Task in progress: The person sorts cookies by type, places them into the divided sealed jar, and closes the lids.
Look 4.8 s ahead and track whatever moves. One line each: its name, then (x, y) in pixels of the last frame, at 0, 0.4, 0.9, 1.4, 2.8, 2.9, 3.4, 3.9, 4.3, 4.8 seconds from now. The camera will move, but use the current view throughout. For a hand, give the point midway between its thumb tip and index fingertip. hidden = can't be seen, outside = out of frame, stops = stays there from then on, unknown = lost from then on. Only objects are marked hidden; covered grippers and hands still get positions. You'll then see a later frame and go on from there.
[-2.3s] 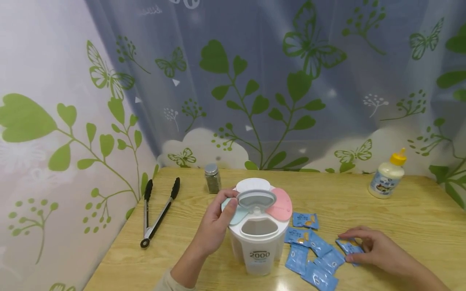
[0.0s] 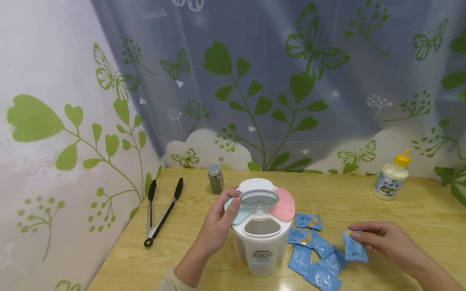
blue cookie packet: (355, 247) (346, 244) (339, 239) (318, 231) (266, 215) (267, 219) hidden hidden hidden hidden
right hand: (346, 227) (339, 224) (334, 219) (314, 213) (271, 203) (272, 205) (281, 205) (303, 205) (309, 204) (314, 198)

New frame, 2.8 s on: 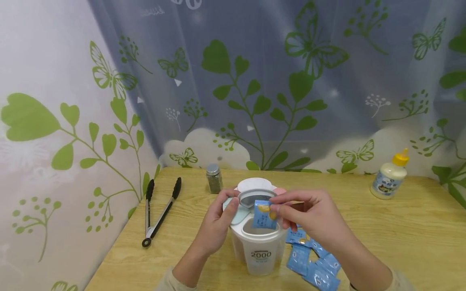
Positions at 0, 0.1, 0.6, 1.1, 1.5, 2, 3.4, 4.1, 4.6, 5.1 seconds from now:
blue cookie packet: (306, 221) (306, 221) (306, 221) (306, 221) (306, 221) (306, 221) (307, 220) (310, 218) (315, 214) (316, 209)
right hand: (270, 203) (271, 205) (280, 205) (302, 204) (308, 204) (313, 197) (308, 214) (313, 208) (317, 204) (318, 198)

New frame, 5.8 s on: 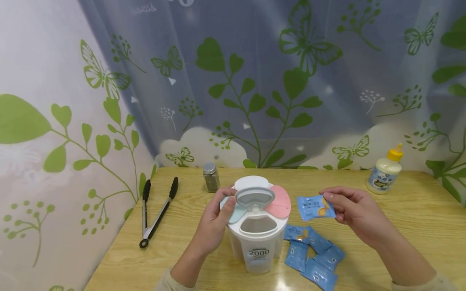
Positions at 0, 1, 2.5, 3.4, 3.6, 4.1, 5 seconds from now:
blue cookie packet: (316, 208) (267, 216) hidden hidden hidden hidden hidden
right hand: (320, 193) (278, 196) (283, 207) (312, 203) (311, 204) (305, 213) (300, 225)

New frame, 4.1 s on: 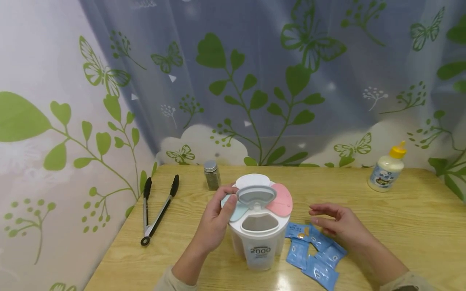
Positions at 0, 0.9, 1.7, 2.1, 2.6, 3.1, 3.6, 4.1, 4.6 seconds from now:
blue cookie packet: (298, 231) (298, 232) (300, 226) (303, 222) (306, 216) (309, 217) (314, 215) (289, 210) (272, 214)
right hand: (306, 211) (301, 223) (304, 217) (306, 212) (309, 207) (315, 207) (324, 202) (302, 198) (285, 201)

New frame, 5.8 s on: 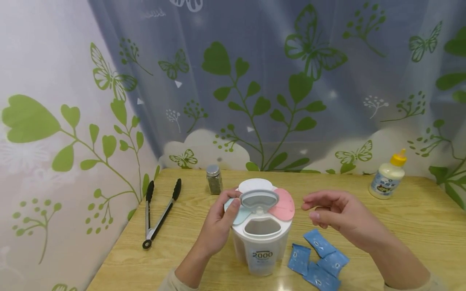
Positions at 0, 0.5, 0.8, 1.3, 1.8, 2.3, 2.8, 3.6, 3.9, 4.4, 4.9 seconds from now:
blue cookie packet: (320, 243) (320, 243) (320, 243) (320, 243) (320, 243) (317, 241) (312, 244) (315, 242) (316, 241) (318, 236) (321, 228)
blue cookie packet: (333, 262) (333, 262) (333, 262) (333, 262) (333, 262) (340, 270) (342, 274) stops
right hand: (305, 204) (318, 216) (322, 219) (328, 226) (320, 231) (315, 234) (315, 236) (309, 229) (313, 230) (316, 226) (322, 218)

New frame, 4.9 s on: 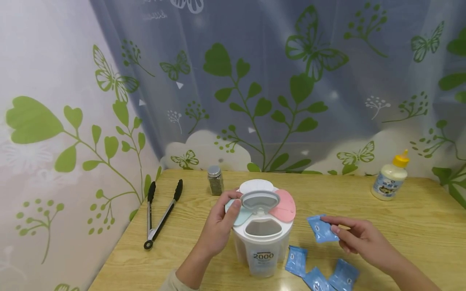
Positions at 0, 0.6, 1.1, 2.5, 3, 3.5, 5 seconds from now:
blue cookie packet: (323, 229) (321, 226) (305, 225) hidden hidden hidden hidden
right hand: (323, 219) (323, 216) (310, 213) (277, 216) (297, 212) (316, 222) (337, 259)

